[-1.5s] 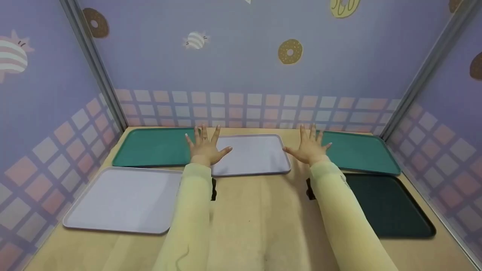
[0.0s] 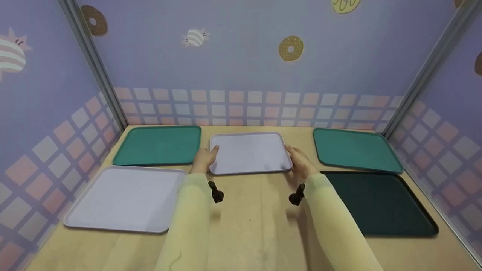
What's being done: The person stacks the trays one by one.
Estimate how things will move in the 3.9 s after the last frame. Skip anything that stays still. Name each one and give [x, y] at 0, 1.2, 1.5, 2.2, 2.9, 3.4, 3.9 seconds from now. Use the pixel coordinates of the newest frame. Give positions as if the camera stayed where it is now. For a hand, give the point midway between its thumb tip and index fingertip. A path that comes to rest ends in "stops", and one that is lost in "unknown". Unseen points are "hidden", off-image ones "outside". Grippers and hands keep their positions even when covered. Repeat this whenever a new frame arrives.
lavender tray: [249, 153] [257, 173] [256, 180] [259, 190] stops
left hand: [209, 145] [211, 167] [208, 176] [208, 186] [208, 186] [208, 185] [221, 180]
right hand: [287, 145] [297, 171] [300, 180] [305, 190] [305, 191] [305, 189] [331, 176]

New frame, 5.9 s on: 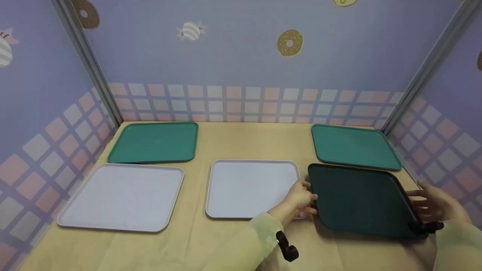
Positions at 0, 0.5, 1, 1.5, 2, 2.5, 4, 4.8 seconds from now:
dark green tray: [361, 200] [342, 188] [315, 183] [286, 178] [264, 179] [258, 185] stops
left hand: [312, 187] [287, 174] [259, 170] [232, 166] [212, 169] [209, 173] stops

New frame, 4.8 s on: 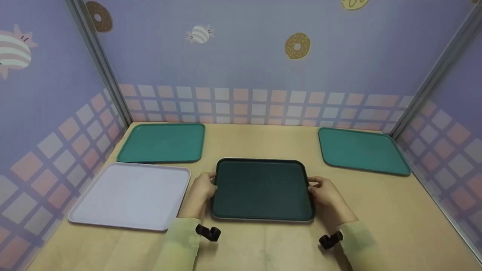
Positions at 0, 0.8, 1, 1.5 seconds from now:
left hand: [212, 176] [153, 172] [119, 170] unknown
right hand: [306, 180] [277, 169] [246, 175] unknown

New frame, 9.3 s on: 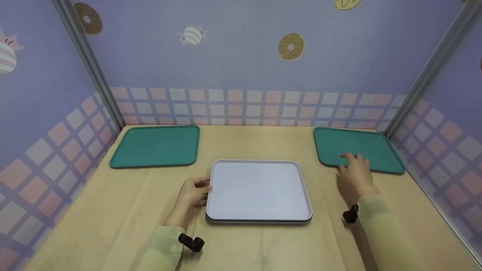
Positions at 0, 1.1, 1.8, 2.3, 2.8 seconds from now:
teal tray: [357, 149] [358, 157] [360, 174] [363, 184] [365, 191]
right hand: [336, 158] [348, 174] [350, 193] [353, 207] [356, 216]

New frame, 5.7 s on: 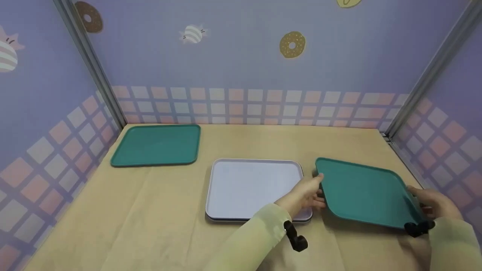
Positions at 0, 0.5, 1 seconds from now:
teal tray: [366, 193] [361, 194] [351, 192]
left hand: [317, 174] [312, 177] [298, 175]

